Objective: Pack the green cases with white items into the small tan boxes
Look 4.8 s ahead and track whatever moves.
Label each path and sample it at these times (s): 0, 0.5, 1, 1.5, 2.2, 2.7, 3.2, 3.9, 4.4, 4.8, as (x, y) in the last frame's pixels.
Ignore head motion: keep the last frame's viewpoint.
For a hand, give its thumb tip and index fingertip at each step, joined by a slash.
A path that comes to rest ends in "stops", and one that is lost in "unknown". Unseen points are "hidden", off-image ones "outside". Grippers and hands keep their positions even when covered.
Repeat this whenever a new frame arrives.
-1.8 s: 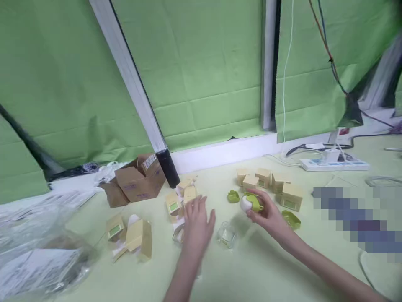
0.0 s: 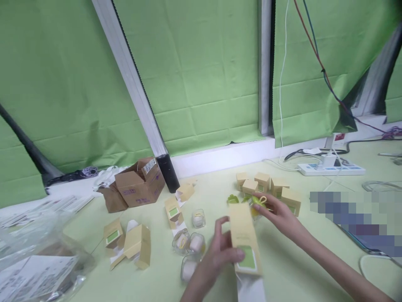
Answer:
small tan box with green label: (246, 244) (249, 241) (226, 225) (231, 225) (245, 237) (244, 237) (245, 242) (226, 186) stops
clear plastic cup: (199, 219) (199, 219) (199, 219) (199, 219) (199, 219) (199, 219) (199, 219) (199, 219) (228, 214) (237, 239)
white roller: (198, 221) (198, 221) (198, 221) (198, 221) (198, 221) (198, 221) (198, 221) (198, 221) (229, 215) (246, 246)
left hand: (242, 254)/(230, 220) (245, 238)/(251, 228) unknown
right hand: (255, 208)/(251, 198) (252, 214)/(243, 222) (251, 276)/(235, 249) (246, 251)/(232, 242) (250, 235)/(243, 223) (250, 240)/(241, 224) (245, 237)/(235, 224) (213, 203)/(207, 192) (226, 206)/(217, 219) (241, 222)/(237, 237)

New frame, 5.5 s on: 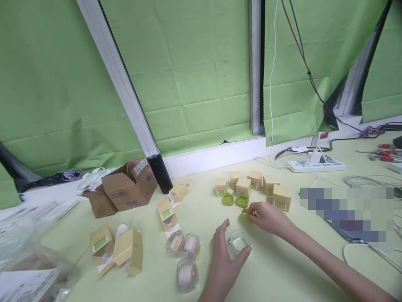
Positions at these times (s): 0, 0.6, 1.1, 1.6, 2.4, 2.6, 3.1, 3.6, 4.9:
white roller: (245, 231) (248, 221) (262, 228) hidden hidden hidden hidden (255, 238) (236, 242)
green case lid: (247, 216) (229, 223) (231, 222) (232, 222) (236, 224) (236, 224) (235, 232) (241, 229) (227, 244)
left hand: (243, 249)/(228, 223) (225, 229)/(229, 221) (227, 227)/(234, 220) (229, 226)/(235, 218) (236, 231)/(238, 225) (234, 232)/(236, 225) (236, 240)/(233, 238) (231, 231)/(227, 223) unknown
right hand: (247, 215)/(249, 220) (245, 207)/(243, 211) (244, 208)/(245, 213) (238, 216)/(236, 216) (237, 225)/(235, 232) (239, 226)/(235, 234) (239, 232)/(236, 232) (236, 245)/(232, 220) (239, 249)/(224, 233)

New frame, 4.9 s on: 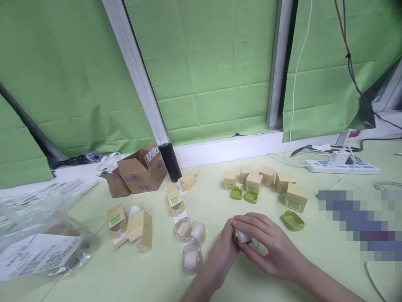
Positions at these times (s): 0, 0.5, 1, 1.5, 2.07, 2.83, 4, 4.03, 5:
small tan box with green label: (175, 201) (175, 201) (175, 201) (175, 201) (175, 201) (175, 201) (186, 177) (190, 178) (259, 248)
clear plastic cup: hidden hidden hidden hidden hidden hidden (251, 250) (251, 250) (247, 208)
white roller: (244, 236) (243, 233) (241, 236) (231, 230) (237, 241) (242, 238) hidden hidden hidden
green case lid: (236, 237) (233, 230) (231, 225) (229, 220) (237, 229) (238, 227) (252, 242) (252, 241) (253, 200)
right hand: (246, 243)/(232, 226) (245, 243)/(230, 230) (243, 243)/(229, 227) (250, 237)/(239, 232) (253, 241)/(248, 245) (246, 239)/(236, 221) (259, 256)/(244, 243) (259, 257)/(244, 243) (257, 200)/(249, 198)

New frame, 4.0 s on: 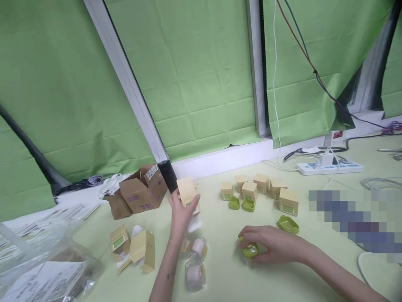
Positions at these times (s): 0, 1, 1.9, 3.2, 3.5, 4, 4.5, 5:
small tan box with green label: (188, 193) (252, 254) (225, 231) (245, 241) (245, 242) (227, 225) (216, 203) (216, 203)
clear plastic cup: (249, 258) (242, 216) hidden hidden hidden hidden hidden hidden
green case lid: (250, 249) (247, 208) hidden hidden hidden hidden hidden hidden
green case lid: (249, 205) (249, 205) (249, 205) (249, 205) (249, 205) (249, 205) (247, 212) (253, 229)
clear plastic cup: (199, 247) (199, 247) (199, 247) (199, 247) (199, 247) (199, 247) (203, 250) (223, 224)
white roller: (198, 246) (198, 246) (198, 246) (198, 246) (198, 246) (198, 246) (210, 234) (222, 223)
left hand: (196, 196)/(183, 189) (252, 249)/(241, 228) (222, 226)/(229, 227) (255, 253)/(241, 234) (255, 254)/(241, 233) (226, 232)/(224, 217) (216, 233)/(209, 222) (226, 220)/(228, 216)
right hand: (258, 264)/(243, 252) (250, 207)/(244, 207) (244, 257)/(231, 250) (242, 223)/(243, 230) (243, 223)/(243, 230) (250, 214)/(245, 210) (247, 215)/(247, 219) (244, 232)/(236, 214)

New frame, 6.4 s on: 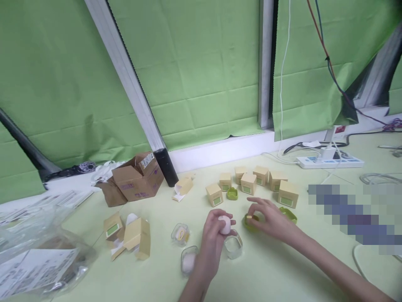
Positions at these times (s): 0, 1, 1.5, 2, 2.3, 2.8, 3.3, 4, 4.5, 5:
green case lid: (251, 221) (243, 218) (242, 220) (244, 225) (244, 223) (247, 226) (244, 226) (243, 217) stops
white roller: (224, 225) (239, 243) (239, 243) (227, 236) (226, 235) (228, 236) (227, 234) (235, 241) stops
left hand: (224, 219)/(224, 218) (237, 221)/(247, 229) (240, 223)/(245, 229) (240, 227)/(237, 232) (238, 228)/(237, 230) (240, 231)/(241, 231) (241, 230)/(238, 232) (239, 222)/(246, 221) stops
right hand: (247, 219)/(251, 221) (246, 218)/(242, 220) (247, 221)/(247, 226) (245, 223)/(251, 230) (245, 223)/(246, 225) (247, 226)/(254, 229) (245, 222)/(249, 230) (245, 219)/(242, 220) (244, 221)/(244, 228) (247, 219)/(243, 221)

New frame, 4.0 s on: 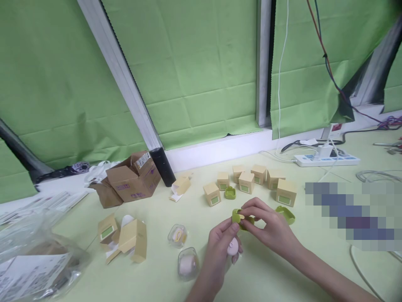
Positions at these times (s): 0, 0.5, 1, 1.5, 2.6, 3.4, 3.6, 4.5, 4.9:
green case lid: (241, 218) (240, 218) (239, 219) (240, 220) (245, 224) (239, 228) (242, 222) (256, 207) (245, 224)
white roller: (232, 246) (231, 247) (232, 246) (233, 245) (226, 240) (222, 236) (225, 238) (227, 221) (231, 223)
small yellow ring tab: (241, 217) (242, 220) (241, 218) hidden hidden (239, 223) (233, 232) hidden hidden
left hand: (237, 223)/(244, 222) (237, 223)/(243, 220) (236, 222)/(242, 221) (237, 222)/(243, 226) (246, 235)/(245, 230) (236, 240)/(231, 232) (237, 237)/(233, 233) (222, 217)/(227, 211) (231, 221)/(225, 218)
right hand: (243, 220)/(240, 221) (242, 223)/(242, 229) (245, 220)/(241, 222) (244, 221)/(242, 223) (245, 219)/(254, 226) (239, 242)/(238, 229) (243, 236)/(239, 222) (247, 211)/(247, 197) (241, 235)/(238, 216)

